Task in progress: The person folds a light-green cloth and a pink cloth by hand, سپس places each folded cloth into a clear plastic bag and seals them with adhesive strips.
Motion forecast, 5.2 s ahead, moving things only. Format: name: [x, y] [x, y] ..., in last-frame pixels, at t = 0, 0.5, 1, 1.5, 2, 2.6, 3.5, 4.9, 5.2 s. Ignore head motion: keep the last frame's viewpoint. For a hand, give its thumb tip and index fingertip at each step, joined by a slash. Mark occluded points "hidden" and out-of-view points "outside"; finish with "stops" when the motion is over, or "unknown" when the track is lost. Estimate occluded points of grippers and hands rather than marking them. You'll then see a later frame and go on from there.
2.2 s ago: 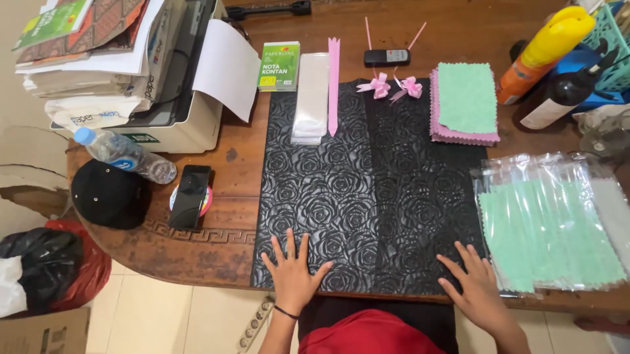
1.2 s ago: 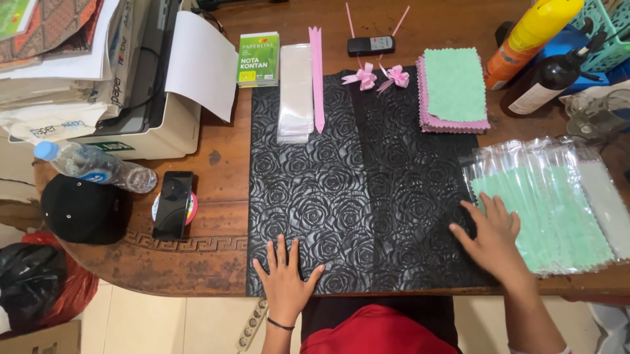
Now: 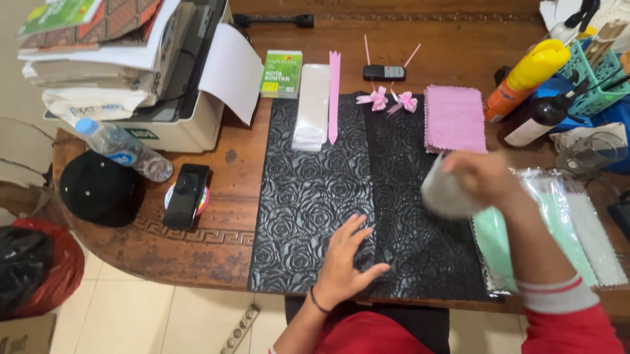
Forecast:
light-green cloth: [448, 190] [395, 312] [386, 257] [374, 232] [373, 226] [374, 221] stops
left hand: [387, 267]/[371, 230] [368, 315]/[365, 310] [345, 248]/[344, 245] [344, 268]/[350, 247] [343, 247]/[341, 246] [339, 225]/[338, 224] [339, 207]/[336, 208] [394, 249]/[378, 221] [389, 253]/[375, 223]
right hand: [462, 172]/[447, 170] [420, 299]/[418, 296] [437, 218]/[434, 217] [404, 264]/[401, 248] [395, 264]/[394, 248] [408, 230]/[404, 227] [406, 220]/[410, 211] stops

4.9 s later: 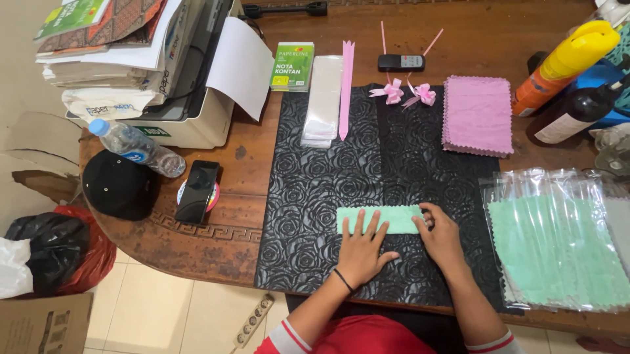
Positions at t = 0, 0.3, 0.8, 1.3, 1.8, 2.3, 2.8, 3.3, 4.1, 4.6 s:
light-green cloth: [380, 219] [379, 219] [379, 219] [379, 220] [379, 220] [378, 219] [393, 222] stops
clear plastic bag: hidden hidden hidden [323, 101] [324, 103] [305, 119] [303, 116] [342, 196] [384, 241] [396, 242]
clear plastic bag: hidden hidden hidden hidden [324, 103] [305, 119] [303, 116] [343, 196] [381, 240] [340, 201]
left hand: [400, 253]/[386, 223] [395, 257]/[382, 225] [346, 192]/[348, 190] [320, 143]/[319, 143] [317, 133]/[315, 133] [286, 114]/[290, 114] [284, 112]/[287, 114] [352, 172]/[356, 169] [381, 240]/[377, 235] [337, 202]/[341, 208]
right hand: [415, 217]/[421, 206] [416, 219]/[420, 207] [399, 237]/[396, 229] [401, 238]/[397, 230] [400, 238]/[397, 230] [397, 236]/[395, 225] [418, 237]/[414, 230] [403, 231]/[415, 194] [390, 233]/[390, 228] [465, 216]/[458, 213]

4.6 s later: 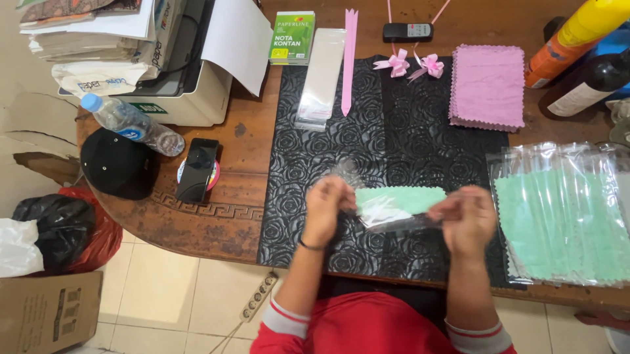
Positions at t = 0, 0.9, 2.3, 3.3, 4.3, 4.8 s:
clear plastic bag: [402, 220] [457, 251] [394, 229] [436, 248] [388, 229] [355, 235]
clear plastic bag: [345, 179] [307, 123] [302, 116] stops
left hand: [341, 179]/[345, 186] [311, 81]/[291, 69] [400, 233]/[390, 229] [465, 280]/[465, 254] [395, 255]/[395, 203] [330, 227]/[326, 226]
right hand: [475, 193]/[468, 190] [486, 216]/[474, 212] [414, 228]/[405, 222] [472, 268]/[471, 267] [445, 225]/[443, 218] [404, 220]/[403, 214]

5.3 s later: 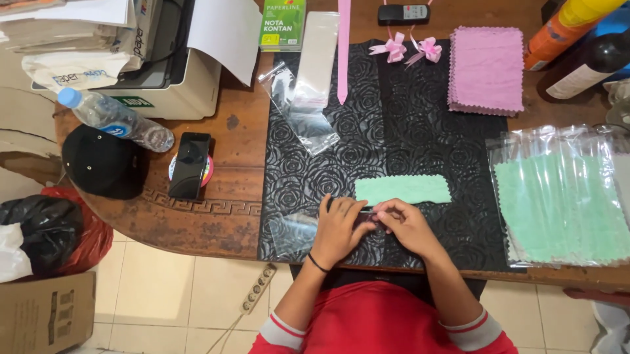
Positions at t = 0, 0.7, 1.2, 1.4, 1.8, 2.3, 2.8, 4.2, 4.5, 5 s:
clear plastic bag: [320, 233] [322, 233] [321, 232] [322, 232] [322, 233] [320, 229] [319, 229] [310, 224] [306, 222] [306, 221]
left hand: [375, 227]/[366, 201] [366, 210]/[366, 212] [366, 211]/[365, 211] [367, 214]/[367, 214] [377, 248]/[369, 203] [359, 236]/[367, 207] [353, 238]/[362, 212] [341, 224]/[339, 196] [336, 223]/[334, 193] [336, 222]/[333, 192]
right hand: [378, 213]/[377, 211] [384, 226]/[380, 214] [377, 229]/[373, 221] [374, 231]/[373, 225] [371, 222]/[371, 223] [371, 233]/[361, 228] [378, 232]/[367, 229] [380, 207]/[374, 192] [377, 209]/[368, 189] [375, 202]/[374, 201]

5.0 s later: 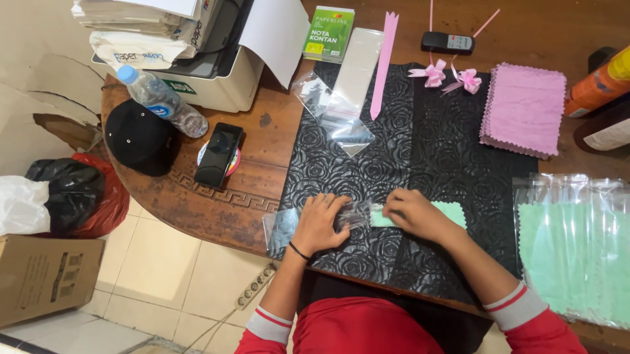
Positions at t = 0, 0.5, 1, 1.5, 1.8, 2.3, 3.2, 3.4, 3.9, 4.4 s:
light-green cloth: [417, 215] [425, 216] [437, 222] [423, 229] [420, 228] [405, 228] [400, 226] [397, 228] [378, 229] [360, 227]
clear plastic bag: [317, 224] [321, 224] [334, 222] [343, 223] [342, 223] [345, 224] [345, 224] [352, 224] [357, 226] [360, 225]
left hand: [347, 230]/[349, 200] [348, 231]/[351, 200] [365, 237]/[371, 202] [373, 238]/[382, 205] [375, 238]/[383, 207] [383, 242]/[389, 211] [389, 238]/[393, 212] [398, 238]/[403, 212] [405, 243]/[411, 215] [414, 240]/[422, 209]
right hand: [388, 217]/[387, 216] [396, 221]/[390, 218] [405, 226]/[399, 223] [413, 243]/[419, 224] [431, 243]/[433, 235] [418, 237]/[414, 230] [429, 238]/[422, 235] [418, 236]/[414, 237] [422, 236]/[419, 230] [414, 238]/[423, 235]

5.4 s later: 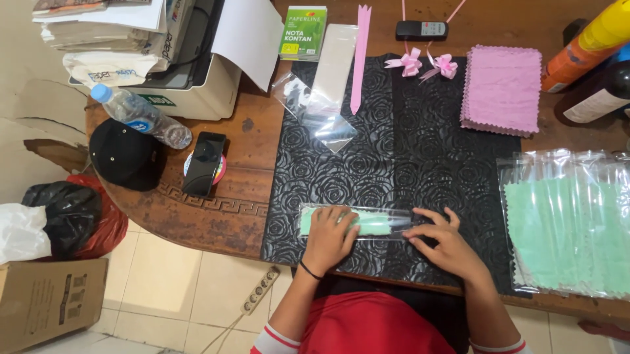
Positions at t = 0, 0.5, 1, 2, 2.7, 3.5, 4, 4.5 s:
light-green cloth: [349, 222] [348, 222] [359, 230] [503, 258] [524, 227] [533, 209] [533, 209] hidden
clear plastic bag: [356, 222] [357, 222] [365, 229] [500, 243] [520, 216] [531, 203] [531, 203] hidden
left hand: [357, 228]/[357, 214] [366, 228]/[368, 209] [357, 227]/[351, 213] [377, 255]/[375, 244] [365, 248]/[364, 241] [362, 248]/[359, 227] [376, 166]/[375, 150] [390, 174]/[392, 164]
right hand: [410, 240]/[408, 240] [378, 253]/[371, 237] [409, 252]/[406, 244] [496, 255]/[520, 245] [493, 230]/[487, 212] [510, 216]/[511, 201] [486, 197]/[484, 185] [475, 121]/[477, 115]

